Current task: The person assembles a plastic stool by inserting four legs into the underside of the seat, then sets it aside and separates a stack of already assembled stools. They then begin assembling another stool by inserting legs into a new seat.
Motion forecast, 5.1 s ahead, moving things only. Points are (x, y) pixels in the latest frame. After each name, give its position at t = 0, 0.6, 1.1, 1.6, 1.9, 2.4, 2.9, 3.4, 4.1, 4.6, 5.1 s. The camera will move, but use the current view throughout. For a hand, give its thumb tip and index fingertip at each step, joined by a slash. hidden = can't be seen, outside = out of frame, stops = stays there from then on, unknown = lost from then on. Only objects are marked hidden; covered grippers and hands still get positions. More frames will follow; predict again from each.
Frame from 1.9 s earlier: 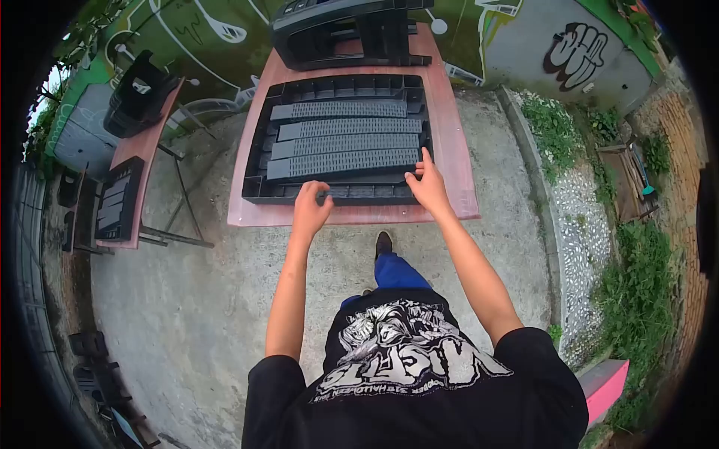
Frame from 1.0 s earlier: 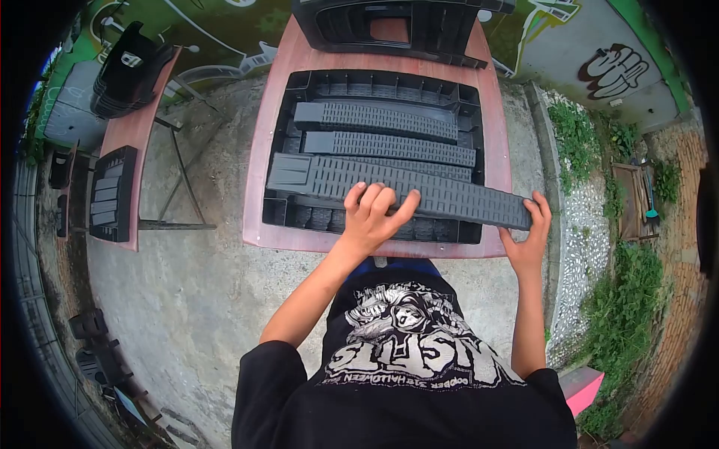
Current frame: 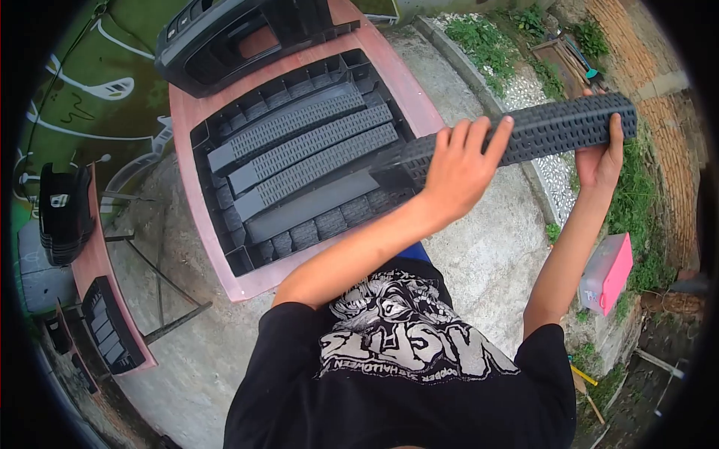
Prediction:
black woven-pattern stool leg: (506, 137) (543, 120) (534, 108) (513, 152) (507, 146) (477, 152) (473, 145) (464, 158) stops
black woven-pattern stool leg: (317, 168) (317, 168) (317, 168) (317, 168) (317, 168) (317, 168) (317, 168) (317, 168) (238, 138) (197, 359) (205, 362)
left hand: (492, 169)/(506, 122) (519, 133)/(526, 110) (489, 152)/(476, 112) (477, 173)/(443, 151) (471, 181)/(432, 161) (454, 181)/(419, 161) (448, 203)/(402, 179) (375, 235)/(334, 237) (241, 196)/(206, 193) (203, 329)/(175, 331) (196, 312)/(181, 338)
right hand: (610, 112)/(594, 90) (628, 137)/(633, 98) (598, 114)/(576, 55) (584, 180)/(563, 92) unknown

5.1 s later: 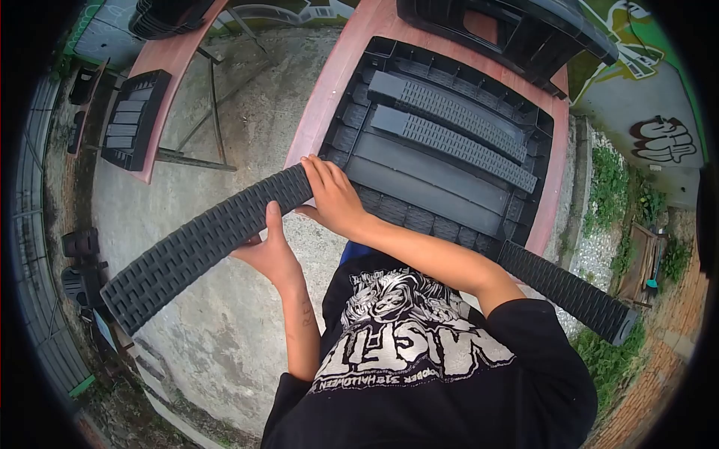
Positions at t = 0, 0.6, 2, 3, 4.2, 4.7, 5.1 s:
black woven-pattern stool leg: (211, 238) (211, 241) (210, 186) (227, 196) (269, 173) stops
black woven-pattern stool leg: (454, 144) (454, 144) (454, 144) (454, 144) (454, 151) (498, 32) (584, 84)
left hand: (266, 206)/(222, 214) (264, 218)/(236, 210) (300, 164)/(277, 158) (306, 187)/(282, 172) (301, 205)/(274, 197) (444, 189)/(442, 160) unknown
right hand: (303, 212)/(306, 158) (302, 217)/(299, 171) (327, 195)/(314, 154) (312, 211)/(294, 150) (441, 163)/(445, 130) (548, 99)/(525, 23) unknown

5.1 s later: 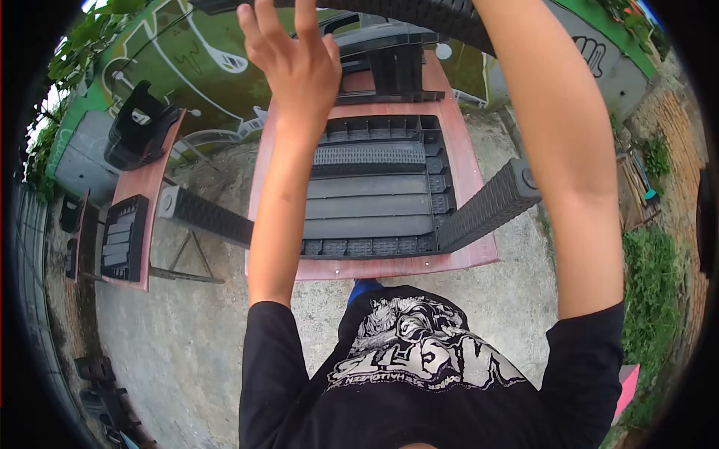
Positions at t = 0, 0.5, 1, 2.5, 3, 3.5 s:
black woven-pattern stool leg: (347, 61) (430, 48) (469, 47) hidden hidden (432, 72)

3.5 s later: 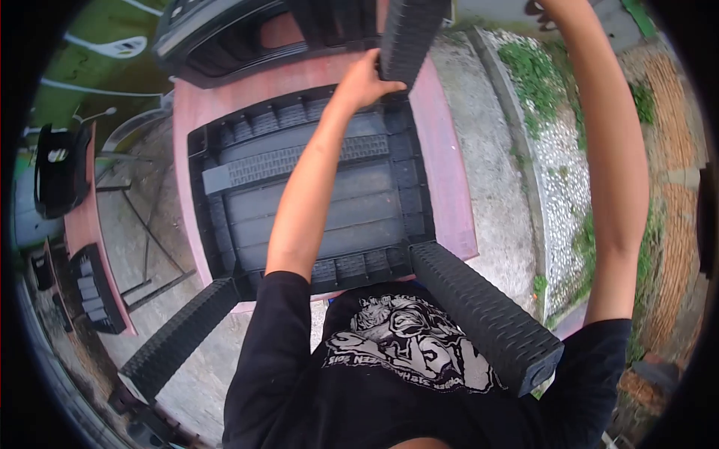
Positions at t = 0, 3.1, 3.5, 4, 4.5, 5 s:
black woven-pattern stool leg: (410, 36) (131, 137) stops
black woven-pattern stool leg: (290, 163) (290, 163) (274, 164) (255, 72) (294, 74) (356, 84)
left hand: (403, 86)/(385, 50) (164, 146)/(144, 139) (204, 186)/(189, 179) (189, 166)/(188, 156) (239, 171)/(227, 171) (289, 189)/(275, 189)
right hand: outside (66, 157)/(57, 117) (307, 184)/(291, 139) (304, 39)/(246, 34) (360, 16)/outside (419, 2)/(417, 26)

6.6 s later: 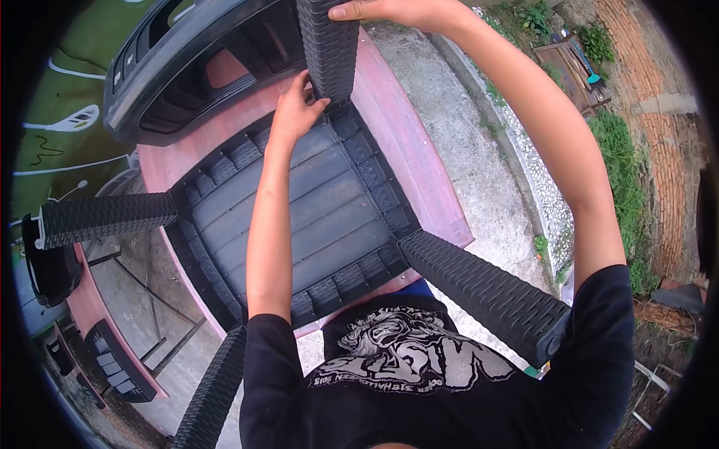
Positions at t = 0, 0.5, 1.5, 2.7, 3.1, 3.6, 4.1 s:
black square plastic stool seat: (294, 216) (294, 216) (294, 216) (409, 330) (473, 351) (482, 400) (478, 399)
black woven-pattern stool leg: (483, 292) (483, 292) (483, 292) (615, 279) outside outside (440, 443)
black woven-pattern stool leg: (211, 393) (211, 393) (211, 393) outside (505, 436) (520, 435) (479, 446)
black woven-pattern stool leg: (107, 216) (107, 216) (107, 216) outside (447, 439) (495, 423) hidden
black woven-pattern stool leg: (330, 47) (333, 48) (324, 30) (251, 367) outside outside hidden
left hand: (327, 101)/(310, 73) (326, 109)/(307, 82) (348, 274)/(327, 253) (531, 380)/(526, 376) (564, 377)/(551, 380) (506, 440)/(505, 434) (466, 436)/(471, 427)
right hand: (332, 15)/outside (330, 32)/outside (370, 138)/(376, 109) (424, 234)/(407, 242) (435, 374)/(427, 374) (440, 447)/(441, 442) (450, 416)/(455, 412)

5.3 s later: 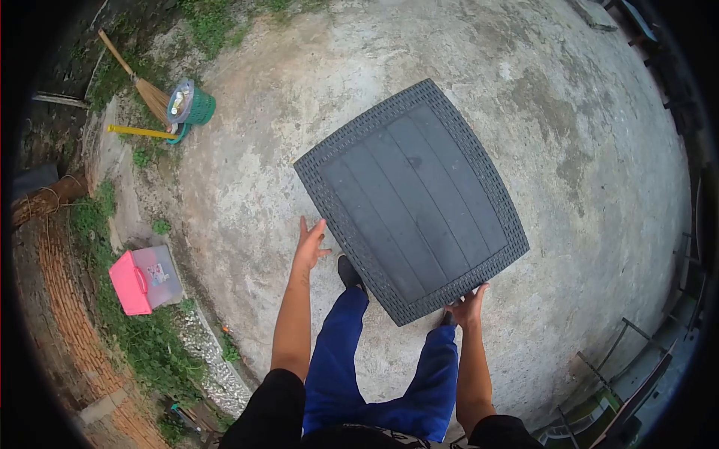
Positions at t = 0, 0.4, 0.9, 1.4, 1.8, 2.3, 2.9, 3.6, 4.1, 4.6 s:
black square plastic stool seat: (411, 202) (384, 183) (356, 188) (378, 196) (392, 195) (395, 259) (428, 353) hidden hidden hidden
left hand: (321, 219)/(306, 219) (322, 164)/(302, 151) (304, 183)/(295, 175) (332, 261)/(326, 260) (333, 258)/(325, 261) (333, 306)/(327, 276) (442, 408)/(449, 396) (500, 395)/(498, 386) (555, 425)/(562, 419) outside
right hand: (484, 282)/(460, 280) (422, 275)/(418, 274) (390, 276)/(394, 275) (444, 260)/(446, 258) (450, 260)/(454, 258) (424, 396)/(425, 386) outside outside outside outside

